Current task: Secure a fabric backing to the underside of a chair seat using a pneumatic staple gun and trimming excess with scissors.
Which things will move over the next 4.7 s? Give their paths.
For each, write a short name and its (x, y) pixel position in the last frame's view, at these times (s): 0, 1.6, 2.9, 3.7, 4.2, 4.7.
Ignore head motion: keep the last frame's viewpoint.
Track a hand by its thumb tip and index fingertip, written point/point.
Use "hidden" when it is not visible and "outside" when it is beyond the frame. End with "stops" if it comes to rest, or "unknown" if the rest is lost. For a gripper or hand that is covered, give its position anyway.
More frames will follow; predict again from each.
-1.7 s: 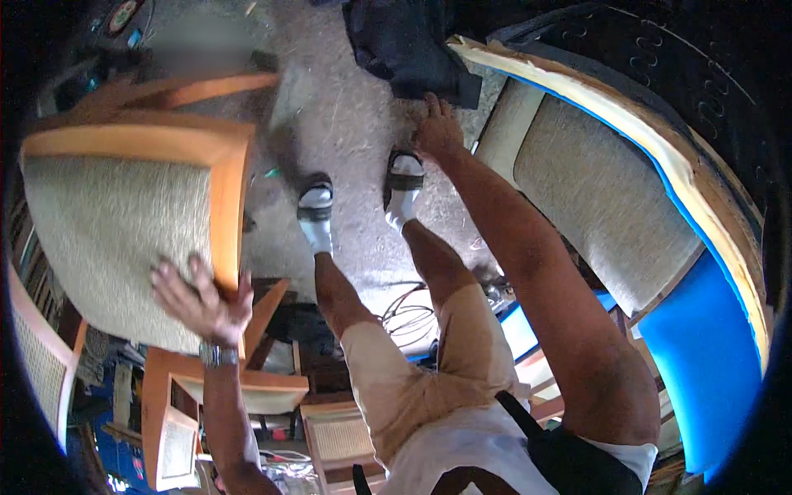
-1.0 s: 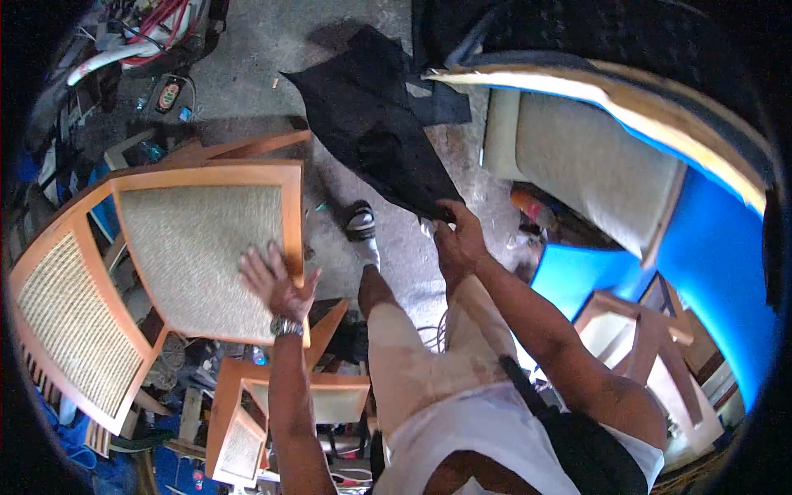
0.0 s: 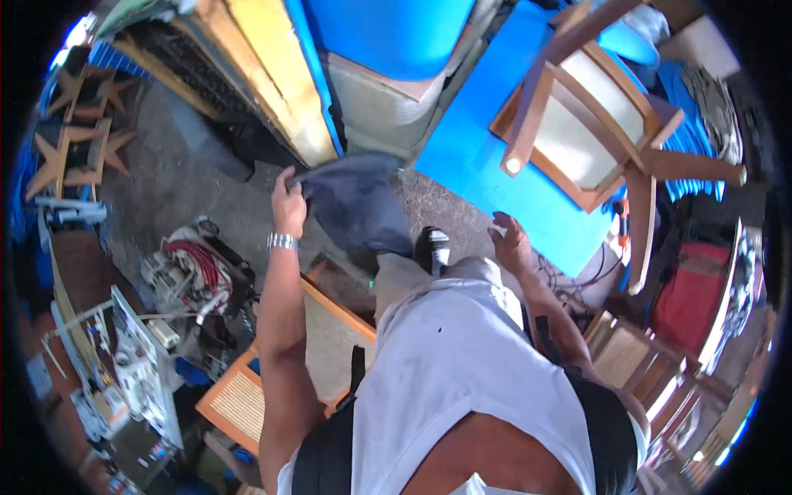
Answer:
large black fabric sheet: (506, 339) (506, 339) (506, 339) (497, 325) (538, 337) (540, 331)
right hand: (495, 232)/(495, 219) (454, 364)/(451, 365) (499, 328)/(495, 328) (491, 313)/(492, 315) (532, 324)/(521, 320) (495, 357)/(504, 343)

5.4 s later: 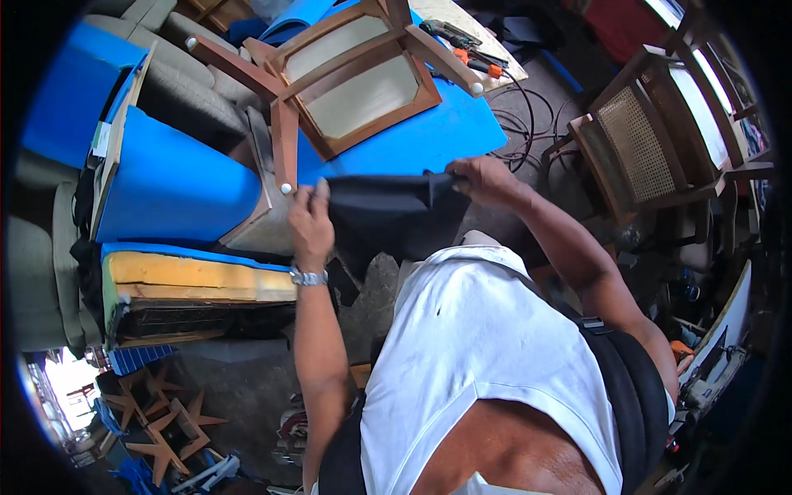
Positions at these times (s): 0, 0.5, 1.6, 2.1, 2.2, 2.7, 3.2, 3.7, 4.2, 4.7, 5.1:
large black fabric sheet: (390, 217) (378, 170) (393, 218) (425, 94) (420, 71) (376, 99) (358, 95) (368, 95) (365, 74) (368, 70) (366, 79)
left hand: (326, 185)/(323, 195) (278, 77)/(293, 67) (392, 261)/(392, 247) (294, 130)/(292, 109) (294, 104)/(295, 87) (330, 93)/(328, 97) (320, 86)/(312, 83) (331, 38)/(328, 34) (371, 30)/(374, 31) (365, 25)/(368, 26) (357, 37)/(358, 38)
right hand: (461, 187)/(453, 170) (408, 142)/(367, 62) (486, 193)/(475, 188) (503, 16)/(492, 6) outside (400, 73)/(403, 75) (383, 71)/(381, 56) (384, 58)/(392, 50) (389, 55)/(390, 47) (374, 12)/(375, 8) (373, 21)/(376, 23)

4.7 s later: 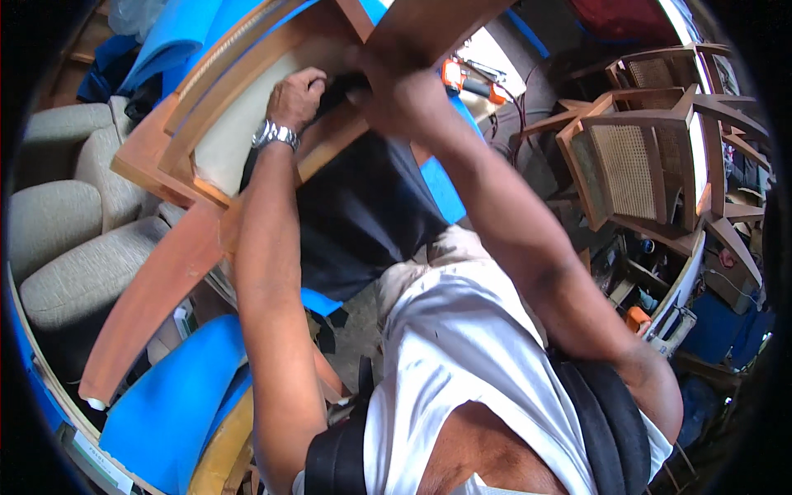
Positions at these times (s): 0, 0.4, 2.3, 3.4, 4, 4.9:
large black fabric sheet: (361, 204) (358, 211) (329, 220) (326, 217) (291, 118) (338, 159)
left hand: (321, 81)/(323, 76) (307, 106)/(307, 100) (239, 66)/(249, 52) (296, 88)/(273, 59) (181, 148)/(138, 146) outside
right hand: (358, 91)/(355, 71) (337, 74)/(338, 69) (406, 221)/(428, 193) (379, 214)/(387, 167) (412, 174)/(432, 150) (399, 133)/(417, 108)

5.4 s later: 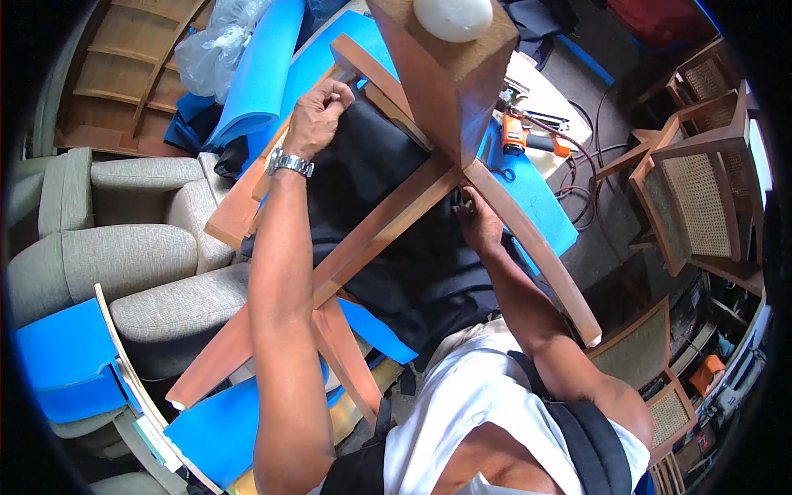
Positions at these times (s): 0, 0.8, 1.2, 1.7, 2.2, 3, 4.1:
large black fabric sheet: (396, 254) (408, 251) (401, 264) (402, 266) (419, 255) (413, 239) (416, 247)
orange pneumatic staple gun: (532, 140) (532, 140) (532, 140) (532, 140) (532, 140) (537, 141) (658, 223)
dark red air hose: (579, 183) (579, 183) (579, 183) (579, 183) (579, 183) (579, 183) (562, 202)
left hand: (347, 101)/(347, 97) (376, 105)/(367, 105) (379, 142)/(382, 141) (382, 197)/(368, 183) (396, 171)/(390, 158) (373, 98)/(366, 101) (364, 110)/(358, 111)
right hand: (460, 207)/(465, 198) (472, 238)/(476, 226) (395, 158)/(398, 134) (395, 156)/(401, 152) (403, 167)/(414, 152) (528, 152)/(527, 130) (656, 250)/(656, 224)

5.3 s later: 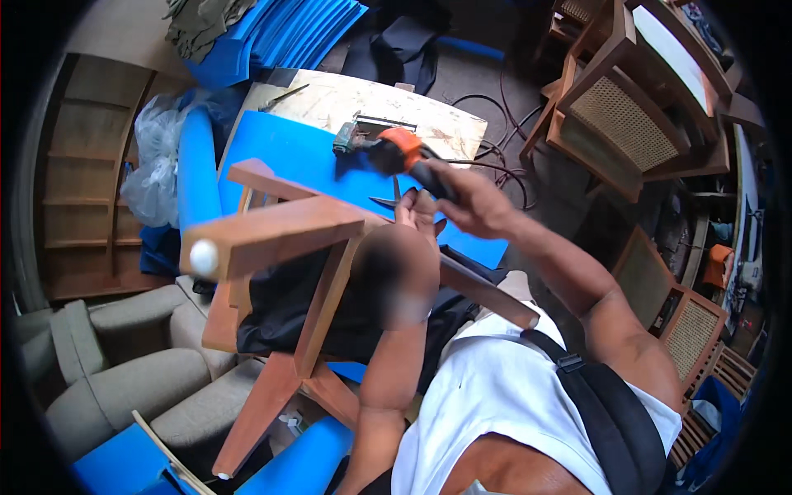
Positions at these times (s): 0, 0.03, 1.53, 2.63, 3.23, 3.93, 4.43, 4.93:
large black fabric sheet: (353, 303) (353, 303) (353, 303) (353, 303) (353, 303) (353, 303) (353, 303) (347, 318)
orange pneumatic staple gun: (408, 161) (405, 169) (399, 186) (439, 136) (473, 166) (439, 245) (452, 407) (381, 394)
dark red air hose: (497, 167) (497, 165) (492, 134) (557, 164) (558, 143) (484, 235) (370, 334) (376, 306)
left hand: (416, 210)/(420, 199) (411, 190)/(423, 184) (394, 175)/(412, 186) (423, 111)/(428, 123) (458, 151)/(471, 155) (442, 246)/(453, 241) (443, 477)/(457, 436) (268, 224)/(259, 222)
right hand: (448, 208)/(435, 173) (439, 210)/(419, 170) (433, 156)/(438, 155) (503, 199)/(498, 179) (542, 209)/(542, 168) (518, 328)/(525, 312) (450, 438)/(474, 387) (393, 425)/(385, 403)

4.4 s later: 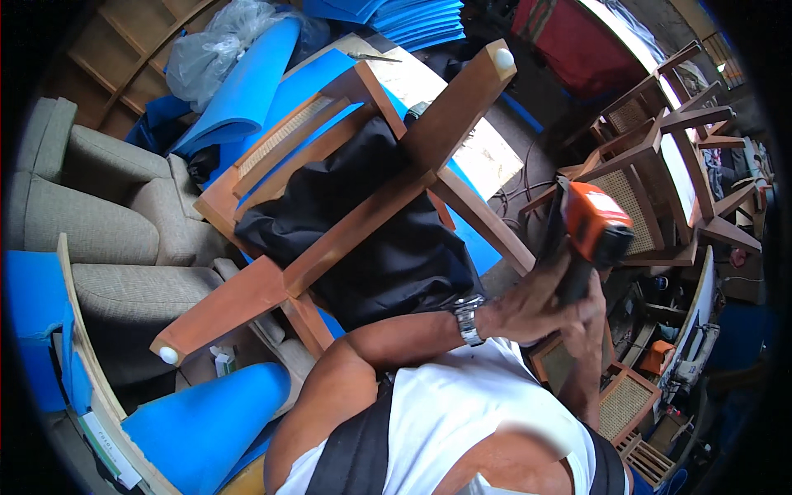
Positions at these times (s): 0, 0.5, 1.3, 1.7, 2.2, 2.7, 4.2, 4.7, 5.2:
large black fabric sheet: (365, 241) (378, 253) (350, 271) (366, 273) (376, 272) (374, 274) (375, 271) (380, 250) (388, 253)
orange pneumatic staple gun: (584, 247) (501, 261) (383, 172) (360, 155) (351, 140) (350, 144) (355, 144) (530, 253) (584, 207)
dark red air hose: (520, 198) (512, 189) (356, 281) (330, 261) (327, 266) (322, 268) (322, 268) (457, 260) (577, 308)
left hand: (589, 300)/(586, 273) (378, 123)/(364, 119) (360, 127)/(357, 113) (358, 121)/(342, 107) (351, 121)/(338, 111) (350, 121)/(338, 110) (347, 123)/(341, 115) (364, 127)/(342, 116) (395, 154)/(377, 141)
right hand: (556, 306)/(578, 256) (493, 302)/(491, 277) (375, 171)/(373, 180) (356, 144)/(356, 150) (349, 129)/(345, 137) (345, 136)/(344, 142) (350, 135)/(345, 145) (523, 302)/(527, 270) (581, 227)/(585, 197)

